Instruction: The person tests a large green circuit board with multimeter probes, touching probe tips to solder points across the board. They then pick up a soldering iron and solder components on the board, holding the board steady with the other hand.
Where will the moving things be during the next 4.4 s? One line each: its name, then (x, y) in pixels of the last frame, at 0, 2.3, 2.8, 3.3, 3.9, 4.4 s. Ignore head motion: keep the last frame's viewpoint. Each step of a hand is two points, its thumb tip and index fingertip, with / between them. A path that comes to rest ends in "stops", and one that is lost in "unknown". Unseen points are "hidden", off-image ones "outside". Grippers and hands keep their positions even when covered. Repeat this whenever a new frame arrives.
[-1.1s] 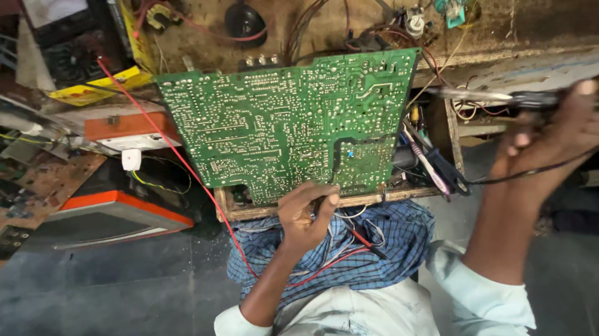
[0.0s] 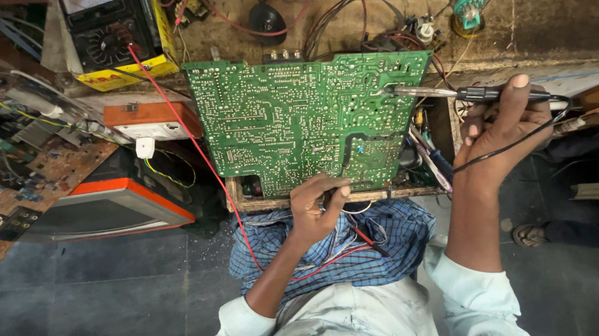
black-handled soldering iron: (466, 93) hidden hidden hidden (446, 127) (401, 157)

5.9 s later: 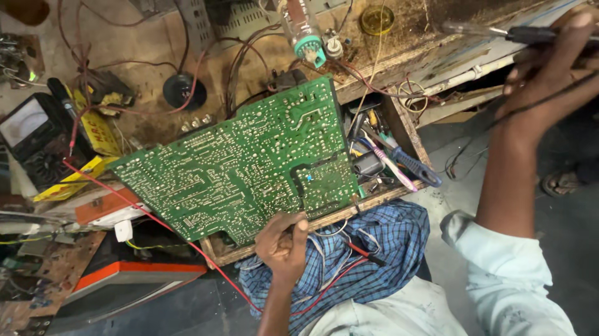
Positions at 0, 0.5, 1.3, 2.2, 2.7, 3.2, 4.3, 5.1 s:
black-handled soldering iron: (518, 35) (507, 11) (510, 10) (515, 6) (521, 5) (530, 9) (438, 75) (418, 85)
left hand: (303, 220)/(300, 215) (303, 225)/(301, 218) (305, 226)/(303, 218) (307, 227)/(305, 220) (310, 225)/(307, 219) (314, 223)/(311, 216) (321, 215)/(319, 208) (322, 213)/(320, 207)
right hand: (569, 39)/(535, 58) (556, 6)/(538, 18) (563, 4)/(528, 24) (566, 0)/(533, 19) (561, 9)/(521, 26) (572, 21)/(546, 42) (497, 61)/(477, 83) (464, 63)/(459, 98)

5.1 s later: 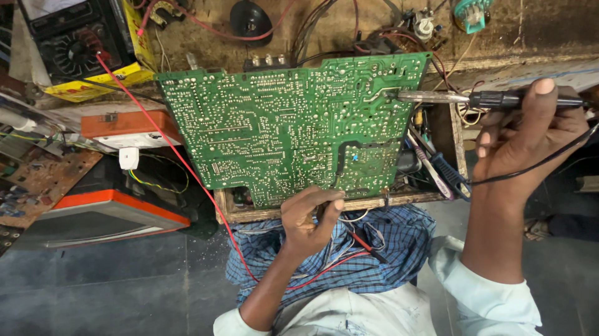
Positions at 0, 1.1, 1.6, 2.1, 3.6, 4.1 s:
black-handled soldering iron: (480, 99) (478, 93) (456, 142) (457, 151) (591, 64) hidden
left hand: (339, 199)/(339, 192) (338, 200)/(337, 192) (334, 199)/(334, 191) (325, 199)/(325, 192) (313, 208)/(313, 200) (314, 209)/(312, 202)
right hand: (541, 90)/(515, 124) (548, 81)/(527, 101) (498, 157)/(486, 154) (507, 167)/(499, 157) outside outside

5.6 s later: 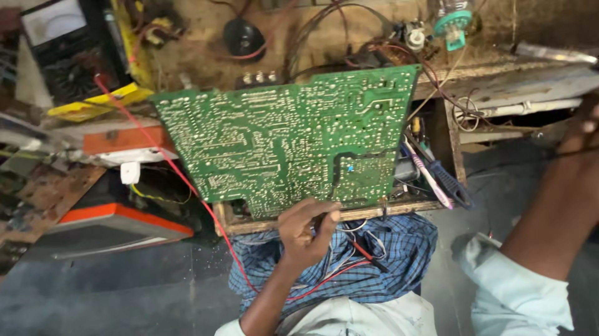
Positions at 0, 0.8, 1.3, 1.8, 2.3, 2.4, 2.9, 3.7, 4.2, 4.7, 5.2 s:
black-handled soldering iron: (582, 59) (484, 81) (474, 82) (465, 84) (467, 89) (467, 91) (469, 91) (460, 102) (447, 122) (424, 142) (413, 145)
left hand: (335, 212)/(335, 204) (344, 201)/(345, 194) (345, 201)/(345, 193) (346, 202)/(345, 195) (347, 202)/(346, 194) (347, 202)/(347, 194) (347, 201)/(348, 193) (345, 202)/(346, 195) (342, 202)/(342, 194) (336, 201)/(338, 194) (332, 201)/(333, 194)
right hand: outside/(598, 108) (553, 61)/(530, 88) (539, 63)/(519, 87) (527, 61)/(511, 88) (530, 84)/(530, 97) (531, 94)/(541, 96) (529, 84)/(529, 93) (516, 92)/(494, 108) (493, 135)/(479, 134) (450, 160)/(453, 147) (436, 165)/(439, 148)

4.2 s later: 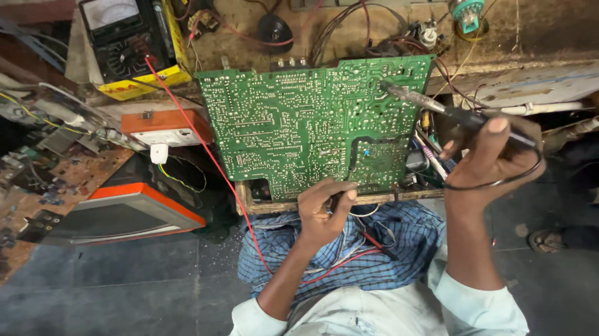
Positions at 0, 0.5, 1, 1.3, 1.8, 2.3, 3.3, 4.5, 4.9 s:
black-handled soldering iron: (455, 114) (433, 132) (423, 135) (432, 126) (586, 107) (588, 73) (579, 71) stops
left hand: (353, 191)/(353, 184) (348, 190)/(349, 184) (343, 191)/(344, 184) (341, 191)/(342, 184) (333, 194)/(333, 187) (329, 198)/(329, 192) (330, 204)/(330, 197) stops
right hand: (498, 123)/(485, 126) (458, 148)/(461, 138) (445, 152)/(447, 139) (462, 146)/(457, 136) outside/(595, 132) outside outside outside outside

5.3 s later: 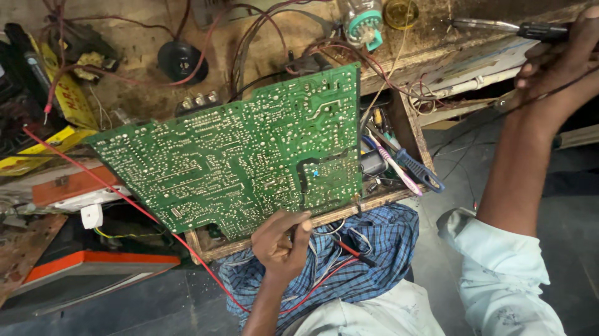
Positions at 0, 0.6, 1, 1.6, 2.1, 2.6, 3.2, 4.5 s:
black-handled soldering iron: (530, 31) (520, 37) (471, 55) (433, 62) (430, 63) (430, 66) (431, 76) (420, 99)
left hand: (306, 219)/(304, 212) (313, 216)/(310, 209) (316, 214)/(314, 207) (319, 212)/(316, 204) (319, 213)/(317, 205) (319, 211)/(316, 203) (317, 208)/(315, 202) (311, 209)/(310, 202)
right hand: (590, 25)/(556, 40) (578, 35)/(543, 40) (539, 37)/(516, 63) (489, 37)/(475, 74) (487, 36)/(472, 72) (486, 48)/(487, 62) (491, 59)/(472, 82) (470, 104)/(453, 106)

